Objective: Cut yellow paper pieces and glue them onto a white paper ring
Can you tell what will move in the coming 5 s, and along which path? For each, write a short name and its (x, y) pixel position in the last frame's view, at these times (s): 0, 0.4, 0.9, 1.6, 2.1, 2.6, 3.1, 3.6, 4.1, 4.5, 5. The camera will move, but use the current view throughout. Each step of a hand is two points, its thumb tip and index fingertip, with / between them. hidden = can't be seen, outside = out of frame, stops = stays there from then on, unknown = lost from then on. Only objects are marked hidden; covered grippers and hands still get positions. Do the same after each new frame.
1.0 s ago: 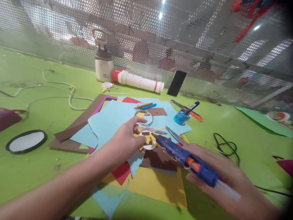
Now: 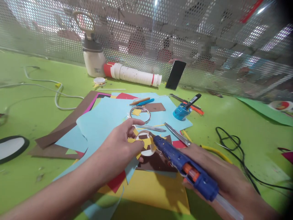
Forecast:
blue hot glue gun: (184, 166) (184, 166) (185, 165) (185, 164) (186, 165) (188, 165) (185, 166) (190, 164) (193, 134) (181, 142) (179, 141)
white disc with yellow paper figure: (146, 144) (145, 144) (147, 143) (146, 143) (147, 143) (147, 143) (147, 143) (147, 143) (147, 141) (141, 130) (142, 130)
left hand: (148, 143)/(145, 124) (147, 143)/(145, 125) (151, 142)/(149, 136) (151, 142)/(149, 134) (150, 143)/(150, 135) (150, 144)/(150, 136) (149, 144)/(149, 136) (148, 145)/(149, 136) (148, 144)/(148, 133) (145, 132)/(144, 120) (146, 133)/(144, 122)
right hand: (188, 177)/(178, 155) (188, 176)/(178, 153) (190, 176)/(178, 154) (189, 174)/(178, 154) (190, 173)/(180, 153) (191, 173)/(181, 153) (191, 175)/(179, 154) (191, 172)/(183, 152) (198, 146)/(192, 134) (195, 151)/(183, 139) (188, 149)/(181, 139)

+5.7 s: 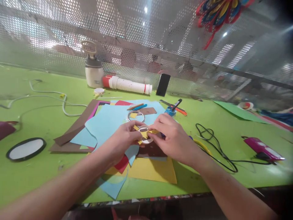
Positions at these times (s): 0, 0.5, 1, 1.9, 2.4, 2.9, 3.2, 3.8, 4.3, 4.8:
white disc with yellow paper figure: (145, 134) (144, 136) (143, 136) (146, 140) (146, 141) (145, 143) stops
small yellow paper piece: hidden hidden hidden (147, 126) (147, 127) (147, 128) (148, 130) (150, 133) (154, 128) (152, 132)
left hand: (147, 137)/(148, 127) (148, 138)/(149, 129) (145, 138)/(147, 129) (150, 133)/(149, 135) (152, 130)/(147, 136) (152, 132)/(148, 135) (152, 134)/(149, 138) (152, 136)/(151, 139) (154, 141)/(150, 139) (151, 139)/(148, 136)
right hand: (151, 132)/(148, 133) (147, 136)/(150, 140) (149, 134)/(149, 140) (149, 127)/(147, 129) (149, 128)/(148, 131) (148, 130)/(147, 131) (150, 132)/(151, 133) (151, 132)/(153, 134) (155, 128)/(157, 130) (153, 131)/(155, 133)

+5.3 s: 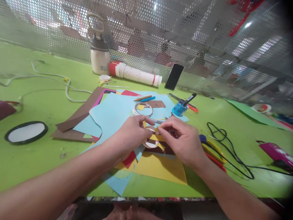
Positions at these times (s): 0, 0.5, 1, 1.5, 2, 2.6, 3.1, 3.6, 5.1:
right hand: (160, 128)/(159, 132) (159, 129)/(160, 134) (159, 130)/(160, 134) (157, 130)/(160, 135) (161, 130)/(162, 135) (160, 130)/(162, 136) (161, 131)/(162, 137) (161, 131)/(162, 136) (159, 132)/(163, 139)

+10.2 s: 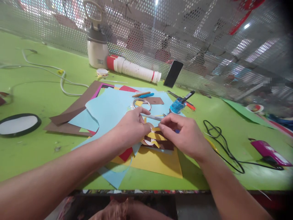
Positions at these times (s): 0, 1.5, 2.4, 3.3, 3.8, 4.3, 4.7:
white disc with yellow paper figure: (150, 135) (150, 135) (154, 137) (152, 143) (151, 143) (163, 114) (154, 119)
left hand: (152, 130)/(151, 115) (152, 129)/(152, 115) (162, 130)/(166, 106) (160, 139)/(166, 113) (158, 119)/(165, 109) (158, 106)/(162, 111) (161, 115)/(161, 120)
right hand: (160, 127)/(161, 131) (153, 131)/(155, 136) (166, 126)/(167, 133) (167, 128)/(163, 136) (163, 136)/(160, 143) (175, 112)/(166, 121) (166, 118)/(155, 127)

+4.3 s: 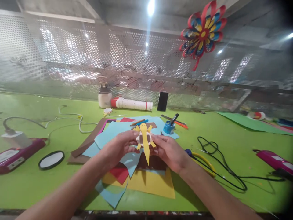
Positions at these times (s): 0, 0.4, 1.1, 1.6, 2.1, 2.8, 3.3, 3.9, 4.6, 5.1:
white disc with yellow paper figure: (145, 138) (139, 143) (137, 140) (129, 130) (124, 123) (126, 128) (132, 137) (137, 139) (139, 138) (140, 138)
white paper ring: hidden hidden hidden (127, 146) (127, 146) (127, 145) (153, 123) (138, 135) stops
left hand: (140, 133)/(145, 136) (144, 139)/(145, 142) (140, 138)/(136, 143) (129, 129)/(130, 128) (123, 122)/(122, 121) (127, 125)/(129, 125) (135, 134)/(136, 134) (141, 142)/(140, 141) (136, 134)/(140, 137) (138, 133)/(142, 136)
right hand: (151, 136)/(148, 143) (146, 141)/(142, 149) (163, 126)/(161, 129) (175, 130)/(174, 134) (143, 160)/(142, 161) (130, 149)/(125, 140) (157, 132)/(156, 113) (144, 145)/(139, 127) (144, 145)/(140, 129) (146, 143)/(143, 128)

